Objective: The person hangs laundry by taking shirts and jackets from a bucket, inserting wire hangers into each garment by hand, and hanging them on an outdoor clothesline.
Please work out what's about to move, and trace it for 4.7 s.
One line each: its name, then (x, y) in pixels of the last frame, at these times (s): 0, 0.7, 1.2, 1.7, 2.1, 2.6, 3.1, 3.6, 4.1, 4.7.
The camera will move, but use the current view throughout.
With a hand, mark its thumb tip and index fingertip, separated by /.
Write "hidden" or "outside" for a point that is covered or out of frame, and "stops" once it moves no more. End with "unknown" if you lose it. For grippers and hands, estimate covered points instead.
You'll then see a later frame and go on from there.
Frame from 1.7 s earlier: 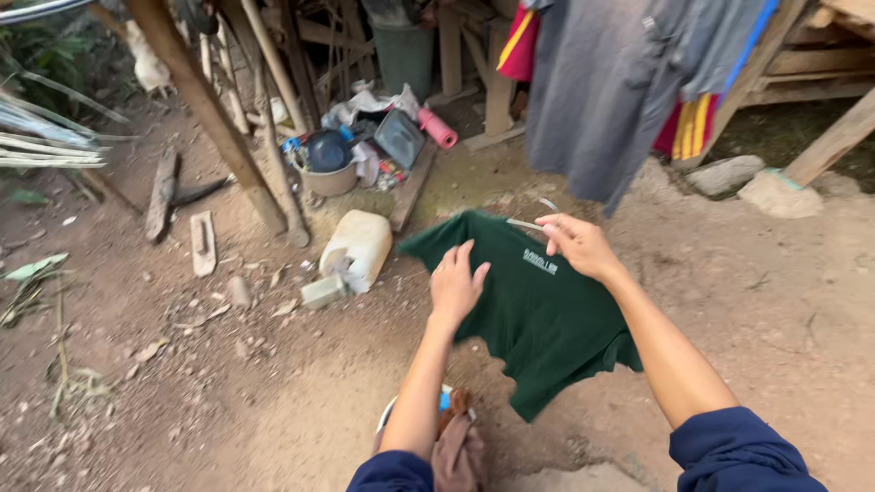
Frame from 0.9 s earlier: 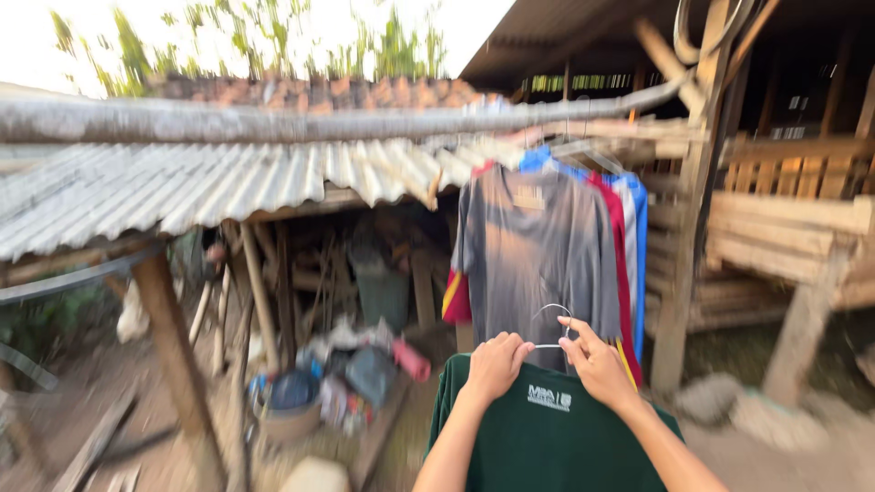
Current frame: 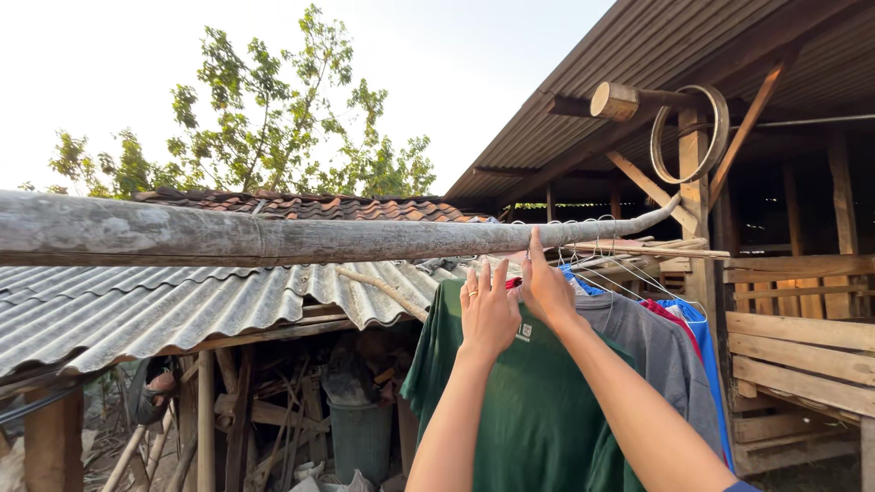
dark green T-shirt: (533, 396) outside stops
wire hanger: (525, 267) (509, 246) hidden hidden hidden hidden hidden hidden hidden hidden
left hand: (515, 294)/(502, 260) outside outside unknown
right hand: (527, 267)/(543, 229) outside outside outside unknown

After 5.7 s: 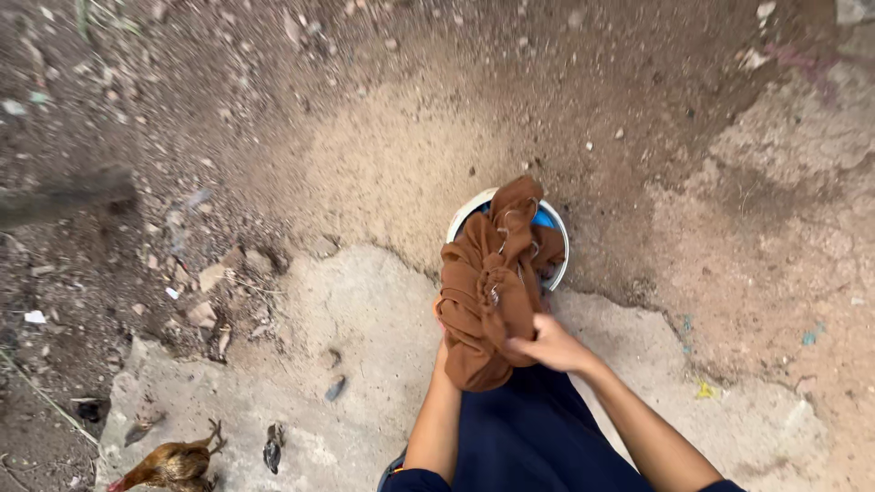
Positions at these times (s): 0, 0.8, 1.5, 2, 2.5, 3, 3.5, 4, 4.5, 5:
rust-brown long-sleeved garment: (492, 287) (493, 327) (584, 398) (626, 412) (535, 384) (553, 399) (556, 421) (559, 409) (569, 415) (556, 424)
left hand: (485, 295)/(484, 285) (452, 320)/(461, 301) (566, 429)/(553, 403) (537, 355)/(532, 319) (424, 356)/(437, 341) (454, 372)/(454, 347) (499, 405)/(516, 386) (536, 385)/(544, 364) (526, 376)/(532, 379) (537, 373)/(546, 371)
right hand: (510, 340)/(505, 330) (570, 345)/(574, 306) (702, 378)/(674, 391) outside (650, 336)/(640, 315) (620, 372)/(606, 347) (555, 382)/(546, 375) (564, 385)/(560, 385) (570, 381)/(560, 367) (565, 388)/(548, 359)

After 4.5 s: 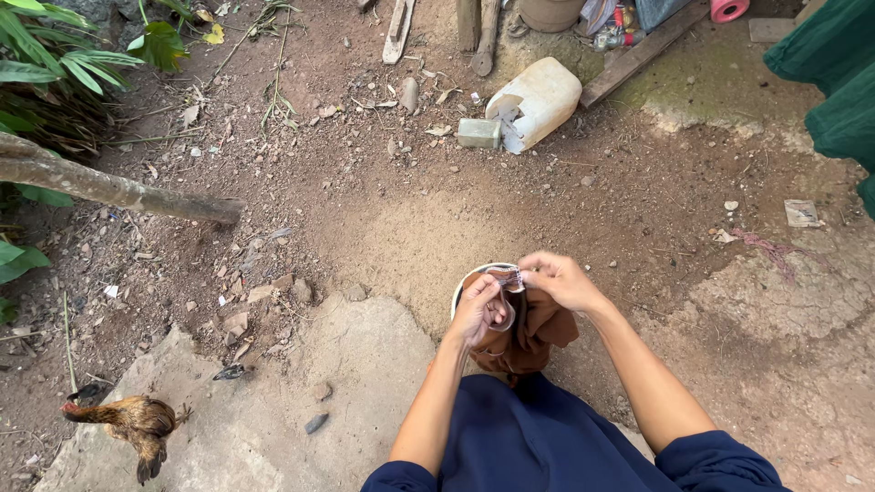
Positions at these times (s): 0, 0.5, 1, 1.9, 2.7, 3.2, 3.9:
rust-brown long-sleeved garment: (522, 335) (510, 331) (512, 325) (515, 309) (512, 323) (513, 326) (533, 299)
left hand: (497, 282)/(500, 287) (504, 263)/(510, 266) (517, 274)/(500, 255) (466, 247)/(477, 244) (512, 259)/(518, 255) (515, 265)/(524, 259) (499, 285)/(501, 286)
right hand: (525, 277)/(521, 272) (519, 271)/(514, 263) (542, 243)/(526, 256) (562, 233)/(550, 228) (531, 249)/(531, 240) (529, 249)/(529, 242) (587, 184)/(598, 176)

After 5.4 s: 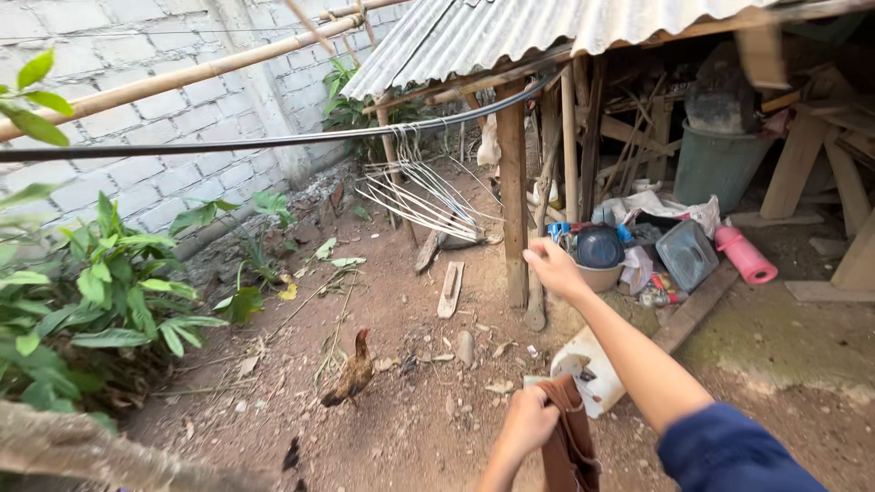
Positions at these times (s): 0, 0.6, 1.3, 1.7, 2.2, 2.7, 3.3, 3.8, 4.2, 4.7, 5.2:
rust-brown long-sleeved garment: (570, 437) (537, 403) outside outside outside outside outside outside outside outside outside
wire hanger: hidden (478, 180) (742, 366) outside outside outside outside outside outside outside outside
left hand: (560, 403)/(568, 385) (525, 395)/(539, 384) (592, 435)/(605, 425) (613, 490)/(616, 476) outside outside outside outside outside/(664, 474) (716, 472)/(718, 471) outside
right hand: (528, 258)/(534, 249) (492, 193)/(490, 196) (676, 390)/(676, 377) outside outside outside outside outside outside outside outside

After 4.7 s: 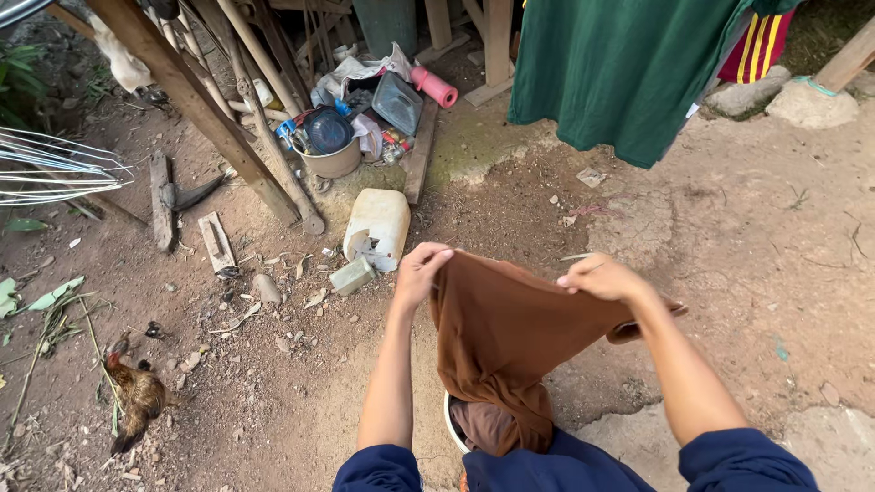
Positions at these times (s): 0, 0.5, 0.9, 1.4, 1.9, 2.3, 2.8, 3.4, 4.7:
rust-brown long-sleeved garment: (513, 335) (513, 340) (509, 321) (548, 278) (650, 65) outside (610, 10) stops
mauve garment: (481, 424) (481, 424) (481, 424) hidden hidden hidden hidden hidden (504, 462)
wire hanger: (565, 275) (528, 261) (504, 226) (570, 158) outside outside outside hidden hidden
left hand: (446, 254)/(448, 253) (478, 270)/(464, 253) (462, 242)/(449, 250) (511, 177)/(498, 182) outside outside outside (503, 264)/(490, 243) outside
right hand: (560, 277)/(568, 287) (529, 254)/(531, 274) (554, 254)/(552, 250) (618, 194)/(605, 172) outside outside outside (539, 280)/(540, 244) (519, 428)/(517, 428)

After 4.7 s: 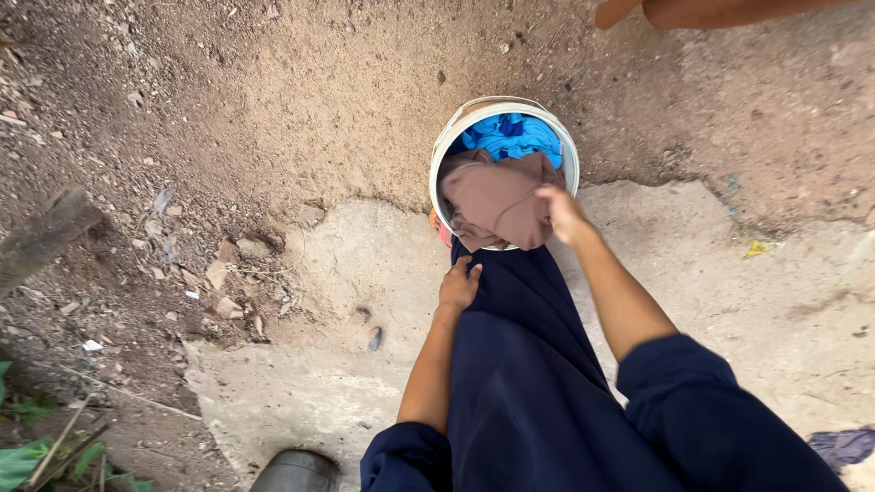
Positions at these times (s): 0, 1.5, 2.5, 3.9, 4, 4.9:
mauve garment: (499, 202) (744, 316) (496, 349) (551, 304) (552, 308) (537, 324)
left hand: (479, 265)/(468, 256) (570, 265)/(578, 223) outside/(459, 398) (459, 367)/(438, 327) (458, 358)/(437, 323) (509, 333)/(531, 305)
right hand: (537, 197)/(534, 191) outside (603, 363)/(584, 286) (696, 244)/(677, 246) (679, 265)/(657, 268) (553, 332)/(550, 339)

